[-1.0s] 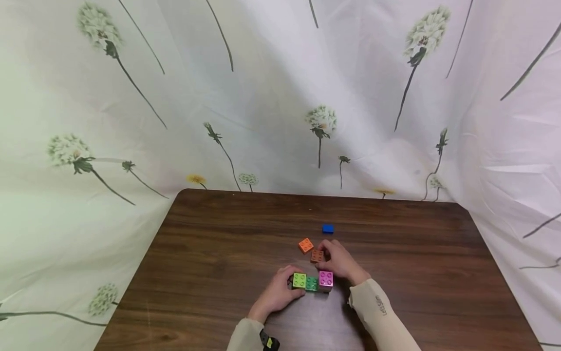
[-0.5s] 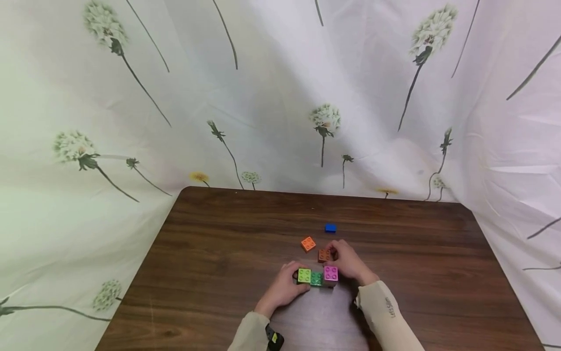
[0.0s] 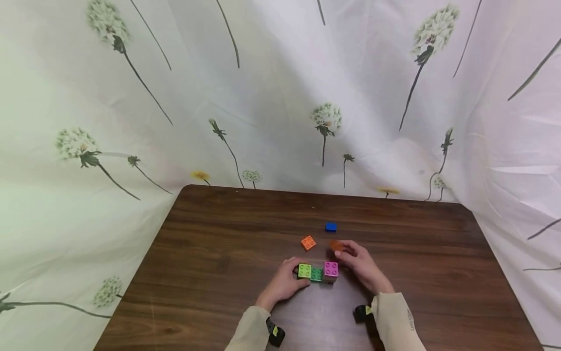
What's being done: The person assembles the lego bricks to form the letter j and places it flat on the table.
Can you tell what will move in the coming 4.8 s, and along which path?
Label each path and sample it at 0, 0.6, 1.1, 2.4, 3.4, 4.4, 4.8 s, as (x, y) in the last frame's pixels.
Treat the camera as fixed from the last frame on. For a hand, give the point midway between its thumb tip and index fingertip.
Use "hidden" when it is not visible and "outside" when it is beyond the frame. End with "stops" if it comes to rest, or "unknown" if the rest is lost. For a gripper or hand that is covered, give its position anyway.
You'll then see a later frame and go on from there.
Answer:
brown lego brick: (337, 247) (333, 259) (332, 264) stops
right hand: (323, 247) (319, 258) (318, 265) (316, 268) stops

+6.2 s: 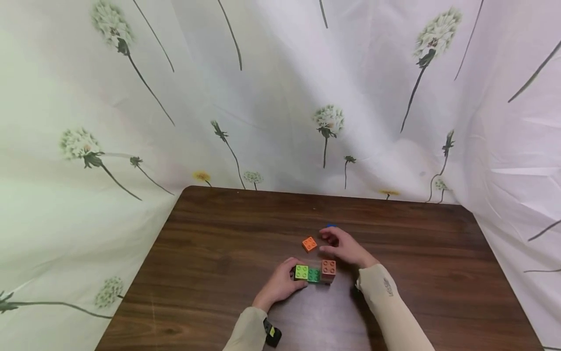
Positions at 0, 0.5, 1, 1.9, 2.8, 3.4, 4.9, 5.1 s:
orange lego brick: (309, 244) (309, 244) (311, 247) (314, 248) (314, 248) (315, 246) (343, 242) (341, 245)
right hand: (309, 240) (298, 244) (298, 247) (301, 249) (302, 249) (302, 248) (330, 243) (328, 245)

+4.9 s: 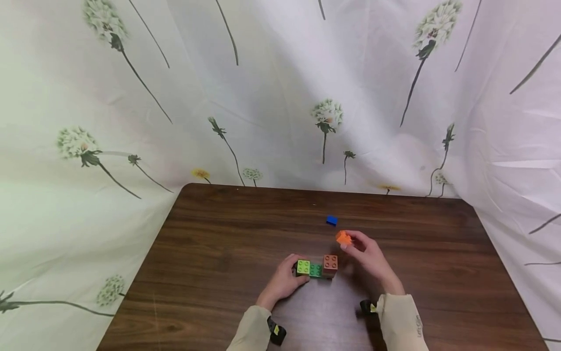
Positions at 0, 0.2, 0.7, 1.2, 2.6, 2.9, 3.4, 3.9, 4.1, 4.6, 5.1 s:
orange lego brick: (344, 238) (341, 241) (336, 249) (333, 255) stops
right hand: (330, 240) (328, 241) (323, 249) (318, 257) (316, 261) stops

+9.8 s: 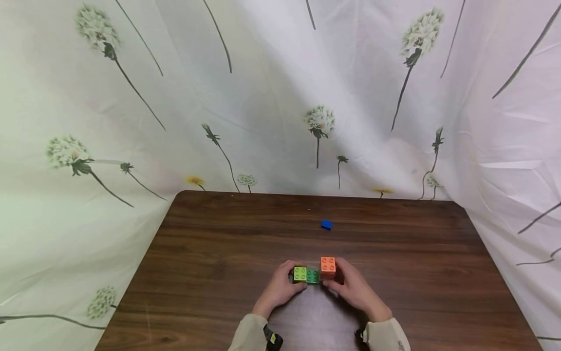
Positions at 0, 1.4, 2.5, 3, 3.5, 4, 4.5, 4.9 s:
brown lego brick: hidden (330, 263) (329, 257) (328, 254) stops
orange lego brick: (328, 264) (329, 253) (329, 247) stops

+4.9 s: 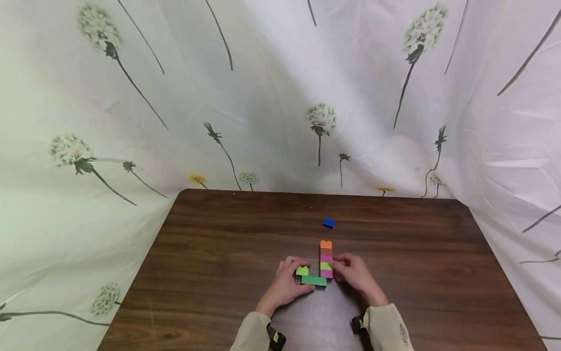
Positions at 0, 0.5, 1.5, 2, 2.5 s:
right hand: (321, 261) (328, 230) (319, 220) (316, 224) (316, 227)

